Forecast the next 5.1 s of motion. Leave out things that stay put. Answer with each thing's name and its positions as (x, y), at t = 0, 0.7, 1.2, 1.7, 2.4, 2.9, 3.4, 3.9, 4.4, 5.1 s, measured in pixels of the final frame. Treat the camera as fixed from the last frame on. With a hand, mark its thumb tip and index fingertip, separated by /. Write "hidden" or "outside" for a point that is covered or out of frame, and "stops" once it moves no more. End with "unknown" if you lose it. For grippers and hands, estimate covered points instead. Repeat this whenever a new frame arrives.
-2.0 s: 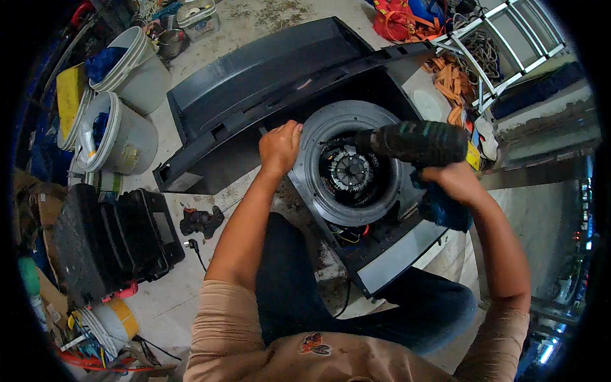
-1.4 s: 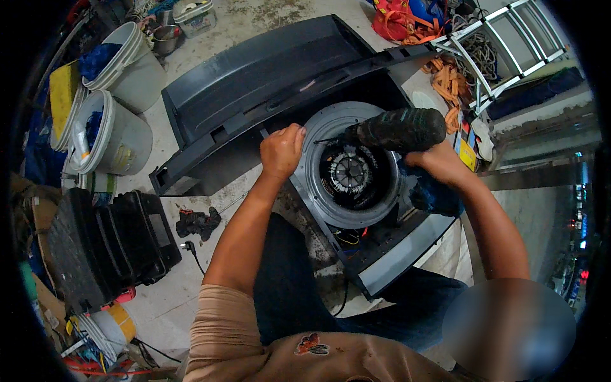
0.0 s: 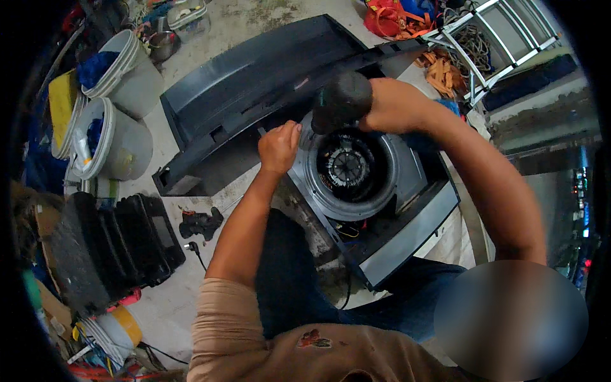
black and blue cordless drill: (351, 103) (465, 233) (455, 239) (453, 239) (455, 239) (466, 234) (452, 234) (447, 231) (423, 267) (435, 233)
left hand: (299, 128)/(294, 131) (332, 163)/(336, 161) (343, 169)/(349, 169) (348, 173)/(351, 169) (351, 173)/(355, 171) (333, 160)/(332, 152) (340, 173)/(336, 167) stops
right hand: (371, 126)/(369, 109) (458, 255)/(460, 237) (449, 264)/(452, 243) (447, 263)/(450, 244) (447, 263)/(451, 244) (460, 260)/(462, 243) (454, 256)/(453, 240) (447, 252)/(445, 236) (433, 274)/(435, 254) (441, 248)/(441, 229)

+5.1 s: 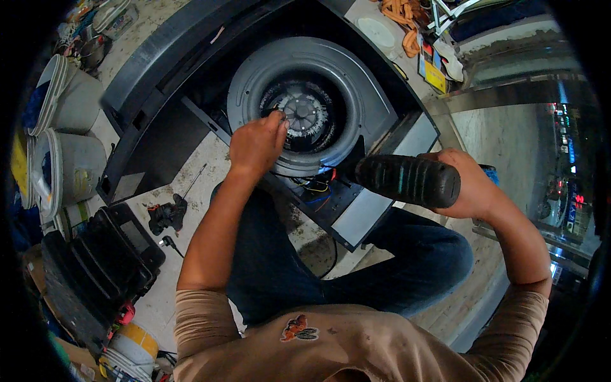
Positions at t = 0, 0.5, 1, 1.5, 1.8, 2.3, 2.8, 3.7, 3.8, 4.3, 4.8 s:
black and blue cordless drill: (415, 181) (408, 201) (482, 155) (457, 166) (446, 168) (446, 168) (455, 161) (442, 80) (442, 81) (428, 59) (420, 40)
left hand: (286, 124)/(279, 120) (284, 123)/(278, 119) (265, 113)/(271, 105) (287, 112)/(300, 108) (288, 104)/(300, 93) (287, 102)/(298, 89) (284, 100)/(286, 88) (274, 120)/(273, 96) (274, 120)/(273, 97) (270, 119)/(271, 95) (267, 120)/(268, 96)
right hand: (426, 200)/(422, 176) (426, 196)/(424, 173) (471, 185)/(472, 165) (450, 198)/(448, 171) (441, 203)/(439, 174) (441, 202)/(440, 174) (446, 193)/(445, 170) (443, 103)/(439, 83) (442, 103)/(437, 82) (434, 82)/(426, 64) (430, 66)/(424, 55)

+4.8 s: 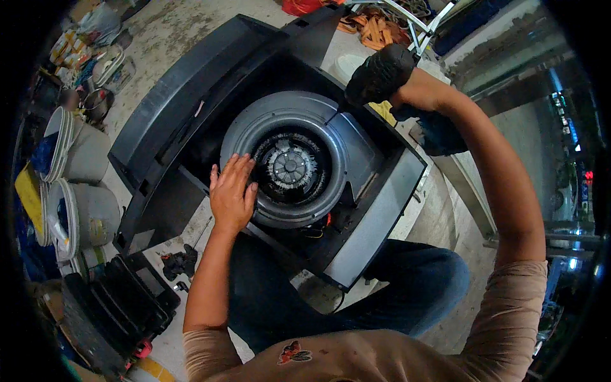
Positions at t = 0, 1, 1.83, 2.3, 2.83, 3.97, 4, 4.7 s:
black and blue cordless drill: (387, 78) (371, 87) (458, 192) (420, 146) (417, 141) (415, 134) stops
left hand: (253, 183)/(252, 161) (237, 183)/(226, 154) (237, 176)/(232, 158) (247, 169)/(244, 154) (255, 174)/(253, 163) (327, 223)/(332, 227) (329, 223)/(334, 226) (327, 230)/(322, 229)
right hand: (398, 105)/(392, 94) (396, 103)/(388, 84) (454, 204)/(456, 186) (416, 170)/(415, 157) (424, 143)/(412, 141) (418, 167)/(407, 159) (414, 169)/(404, 161) (398, 172)/(392, 166)

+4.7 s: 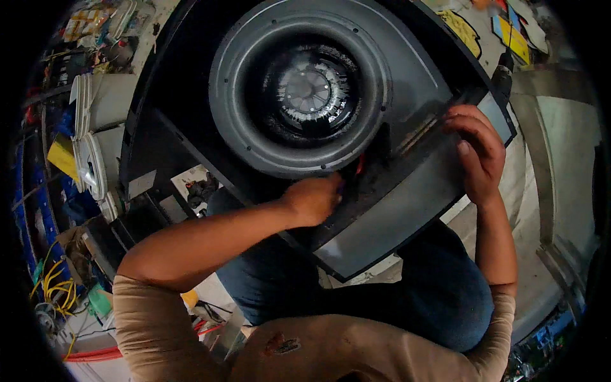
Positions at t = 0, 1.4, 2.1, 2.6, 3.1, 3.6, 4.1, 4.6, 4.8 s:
left hand: (338, 195)/(336, 189) (347, 178)/(348, 171) (341, 178)/(335, 173) (347, 176)/(342, 169) (344, 183)/(339, 179) (339, 178)/(340, 176) (338, 180)/(345, 175) (341, 185)/(343, 170) (338, 191)/(338, 172)
right hand: (458, 144)/(451, 128) (451, 153)/(447, 132) (453, 155)/(446, 133) (449, 154)/(444, 134) (447, 151)/(445, 132) stops

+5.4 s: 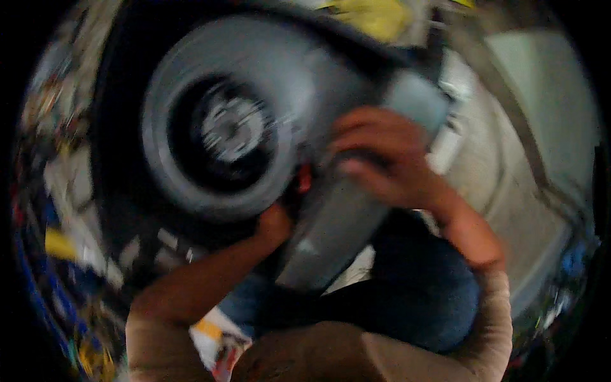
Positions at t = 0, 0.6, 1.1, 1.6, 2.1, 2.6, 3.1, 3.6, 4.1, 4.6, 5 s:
bundle of colored wires: (301, 183) hidden hidden (291, 186) (286, 202) hidden hidden hidden hidden hidden hidden
left hand: (289, 215)/(284, 206) (275, 217)/(274, 201) (260, 231)/(257, 211) (285, 211)/(292, 198) (268, 242)/(280, 218) (268, 232)/(277, 211) (231, 213)/(232, 198) (215, 201)/(216, 188) (221, 202)/(221, 188) (227, 207)/(228, 192) (239, 220)/(242, 203)
right hand: (351, 166)/(346, 147) (302, 181)/(301, 169) (303, 179)/(298, 165) (337, 157)/(331, 145) (420, 169)/(417, 156) (369, 180)/(374, 174) (322, 201)/(321, 205) (342, 164)/(336, 159) (325, 199)/(320, 199) (306, 207)/(303, 203) (311, 203)/(310, 201)

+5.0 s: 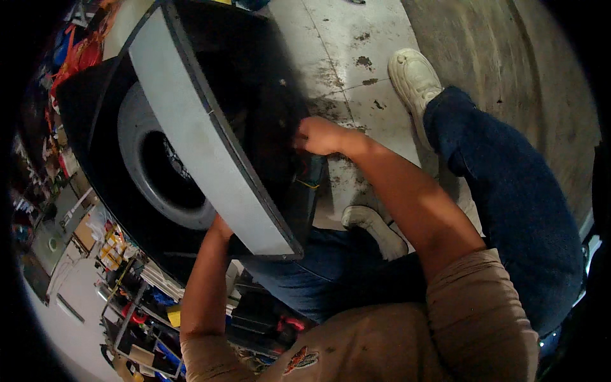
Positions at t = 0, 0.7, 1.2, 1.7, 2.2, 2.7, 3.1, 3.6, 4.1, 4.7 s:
bundle of colored wires: hidden (242, 176) (242, 176) (259, 157) (272, 139) (269, 140) (262, 146) (215, 194) (215, 194) hidden
left hand: (250, 202)/(251, 185) (231, 222)/(229, 212) (212, 225)/(206, 221) (273, 206)/(276, 195) (280, 181)/(273, 154) (275, 182)/(265, 150) (272, 195)/(275, 173) (209, 228)/(210, 218) (200, 226)/(193, 219) (208, 226)/(204, 221)
right hand: (298, 146)/(301, 144) (328, 124)/(329, 116) (348, 118)/(347, 110) (344, 120)/(341, 111) (342, 118)/(338, 109) (349, 118)/(343, 108) (359, 115)/(352, 104) (356, 113)/(348, 111) (310, 106)/(307, 92) (277, 103)/(280, 80)

